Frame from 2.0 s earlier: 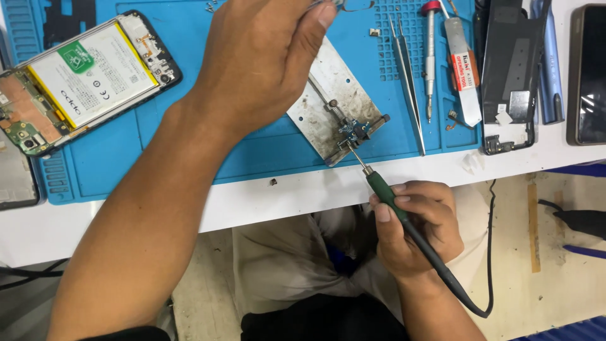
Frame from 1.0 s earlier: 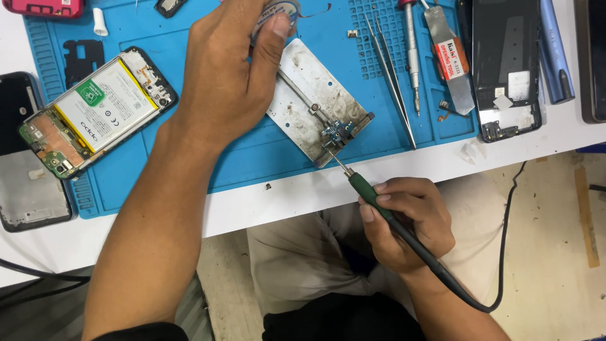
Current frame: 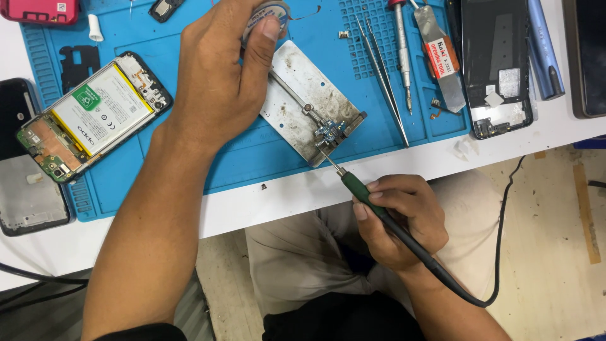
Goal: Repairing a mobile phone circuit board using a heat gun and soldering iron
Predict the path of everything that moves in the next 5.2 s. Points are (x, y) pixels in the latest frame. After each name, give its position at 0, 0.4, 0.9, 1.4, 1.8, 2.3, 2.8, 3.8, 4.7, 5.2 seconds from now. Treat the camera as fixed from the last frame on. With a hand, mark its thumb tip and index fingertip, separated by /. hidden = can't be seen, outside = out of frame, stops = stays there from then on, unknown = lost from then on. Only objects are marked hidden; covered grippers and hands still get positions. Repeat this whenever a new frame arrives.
green and black soldering iron: (381, 213) (382, 213) (384, 211) (382, 213) (382, 214) (384, 214) (385, 215) (395, 208) (398, 218) (382, 218)
round desoldering wick spool: (265, 23) (266, 23) (264, 23) (266, 23) (266, 24) (266, 23) (267, 24) (253, 29) (291, 168) (293, 168)
left hand: (270, 19)/(279, 13) (272, 20)/(282, 7) (270, 19)/(279, 12) (272, 21)/(279, 13) (272, 22)/(275, 20) (271, 21)/(279, 15) (271, 22)/(280, 9) (257, 38)/outside (308, 194)/(295, 150) (312, 192)/(297, 152)
right hand: (359, 202)/(375, 200) (361, 201)/(376, 199) (366, 198)/(380, 197) (362, 200)/(377, 198) (363, 202)/(377, 199) (363, 202)/(378, 199) (364, 203)/(379, 201) (378, 198)/(392, 195) (381, 202)/(395, 205) (365, 203)/(380, 204)

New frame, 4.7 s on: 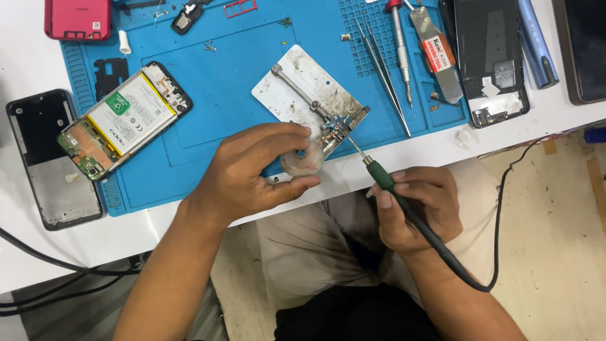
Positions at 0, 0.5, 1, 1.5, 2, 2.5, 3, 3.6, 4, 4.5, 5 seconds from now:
green and black soldering iron: (403, 204) (388, 204) (385, 205) (383, 207) stops
right hand: (386, 189)/(400, 192) (371, 191)/(385, 192) (366, 192)/(381, 191) (364, 196)/(379, 196) (361, 197)/(373, 198) stops

